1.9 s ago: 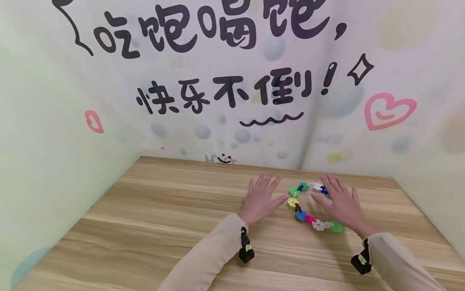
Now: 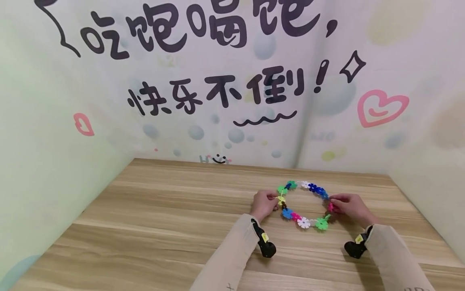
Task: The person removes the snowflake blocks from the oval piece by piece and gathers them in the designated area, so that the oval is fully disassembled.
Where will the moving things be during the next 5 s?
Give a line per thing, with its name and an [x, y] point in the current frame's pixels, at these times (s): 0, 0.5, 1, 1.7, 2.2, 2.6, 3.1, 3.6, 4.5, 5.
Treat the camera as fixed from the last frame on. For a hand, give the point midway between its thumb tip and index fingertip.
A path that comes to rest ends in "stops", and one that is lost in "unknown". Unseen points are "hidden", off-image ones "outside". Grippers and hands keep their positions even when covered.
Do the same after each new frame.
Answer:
multicolored snowflake block oval: [304, 222] [282, 221] [258, 219] [243, 220] [243, 221] [241, 224] [241, 230] stops
white snowflake block: [305, 184] [289, 183] [269, 183] [256, 183] [255, 184] [255, 186] stops
dark blue snowflake block: [312, 187] [296, 187] [276, 185] [262, 186] [262, 187] [261, 189] [260, 192] [260, 192] [261, 194] hidden
dark blue snowflake block: [320, 191] [302, 190] [283, 188] [268, 189] [269, 191] [268, 193] [267, 196] [267, 196] [268, 198] hidden
left hand: [278, 199] [260, 196] [240, 195] [225, 198] [225, 198] [224, 200] [222, 204] [223, 194] [241, 186] [244, 189]
right hand: [329, 201] [310, 199] [289, 198] [275, 199] [275, 200] [274, 202] [274, 207] [275, 193] [254, 185] [252, 189]

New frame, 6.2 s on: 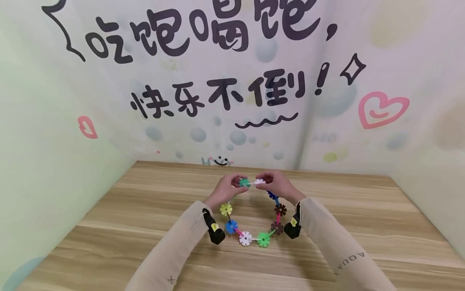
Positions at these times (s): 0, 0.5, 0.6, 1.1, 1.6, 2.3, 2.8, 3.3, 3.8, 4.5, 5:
multicolored snowflake block oval: [246, 238] [246, 238] [246, 238] [246, 239] [246, 240] [246, 237] [246, 240] [243, 236] [245, 229] [252, 225] [258, 225]
white snowflake block: [260, 183] [262, 182] [262, 182] [263, 184] [263, 187] [263, 186] [262, 188] [270, 183] [264, 183] [258, 182] [257, 180]
dark blue snowflake block: [272, 195] [275, 196] [275, 196] [276, 198] [278, 199] [277, 199] [278, 200] [284, 196] [278, 194] [273, 191] [272, 188]
right hand: [255, 183] [257, 181] [257, 181] [260, 182] [262, 186] [262, 185] [259, 186] [267, 181] [261, 182] [255, 182] [254, 179]

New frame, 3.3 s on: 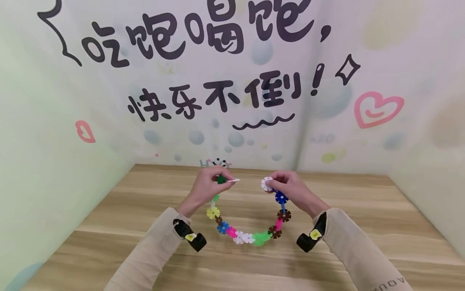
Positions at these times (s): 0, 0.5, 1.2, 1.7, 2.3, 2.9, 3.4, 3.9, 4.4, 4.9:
multicolored snowflake block oval: [240, 237] [243, 231] [250, 226] [255, 226] [257, 223] [261, 220] [261, 226] [264, 222] [264, 221] [275, 213]
white snowflake block: [267, 184] [261, 184] [255, 184] [254, 182] [252, 180] [249, 175] [249, 174] [249, 175] [248, 174] [219, 166]
dark blue snowflake block: hidden hidden hidden hidden hidden [258, 176] [260, 176] [260, 176] [259, 176] [282, 167]
dark blue snowflake block: [281, 196] [276, 195] [270, 192] [269, 189] [267, 188] [268, 173] [270, 174] [271, 174] [271, 174] [294, 168]
right hand: [264, 182] [259, 183] [252, 183] [251, 180] [251, 178] [260, 173] [257, 177] [258, 177] [258, 177] [279, 171]

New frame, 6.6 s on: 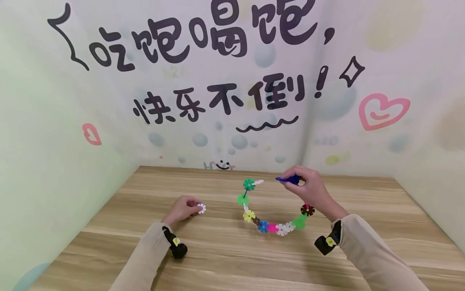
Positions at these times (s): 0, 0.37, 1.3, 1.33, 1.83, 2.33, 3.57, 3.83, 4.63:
multicolored snowflake block oval: [281, 230] [281, 230] [277, 235] [277, 234] [274, 235] [271, 237] [274, 231] [285, 221] [284, 223]
dark blue snowflake block: [283, 179] [282, 180] [271, 186] [271, 186] [267, 186] [263, 184] [267, 184] [245, 185] [198, 186]
dark blue snowflake block: [294, 179] [293, 180] [284, 184] [284, 184] [278, 184] [274, 181] [275, 181] [290, 173] [284, 179]
left hand: [202, 206] [201, 205] [236, 185] [239, 185] [263, 186] stops
right hand: [282, 181] [280, 181] [271, 187] [271, 187] [267, 186] [269, 180] [272, 183] [285, 174] [282, 180]

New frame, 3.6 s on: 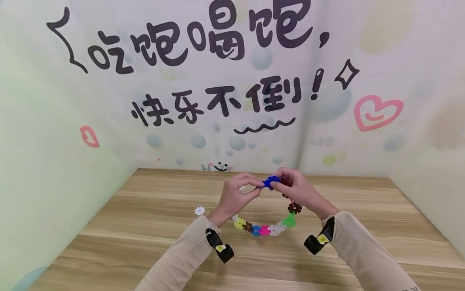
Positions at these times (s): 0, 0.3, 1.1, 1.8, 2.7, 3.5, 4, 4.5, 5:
multicolored snowflake block oval: [272, 230] [283, 221] [282, 222] [283, 223] [283, 223] [274, 224] [273, 226] [275, 225] [272, 220]
dark blue snowflake block: [264, 184] [244, 185] [196, 187] [189, 205] [188, 212] stops
dark blue snowflake block: [273, 182] [288, 174] [282, 179] [281, 180] [280, 181] [267, 184] [262, 186] [261, 182] [256, 175]
right hand: [270, 183] [283, 175] [279, 180] [278, 181] [277, 182] [263, 185] [261, 187] [261, 182] [265, 180]

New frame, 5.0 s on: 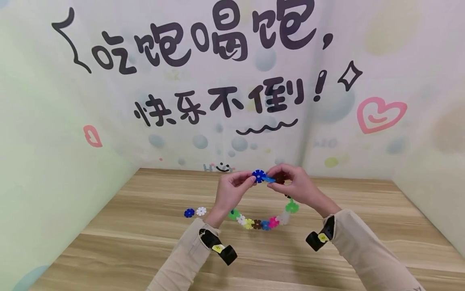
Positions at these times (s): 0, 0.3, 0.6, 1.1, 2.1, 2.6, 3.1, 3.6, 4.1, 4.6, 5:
multicolored snowflake block oval: [275, 221] [274, 225] [272, 232] [274, 235] [278, 226] [279, 225] [279, 229] [277, 230] [276, 231] [274, 231] [272, 232]
dark blue snowflake block: [259, 176] [256, 175] [257, 177] [258, 179] [227, 176] [213, 174] [195, 195] [193, 202] [194, 205] [194, 205] hidden
right hand: [267, 181] [265, 180] [266, 181] [265, 182] [278, 176] [277, 177] [278, 180] [277, 181] [274, 182] [271, 182] [267, 183]

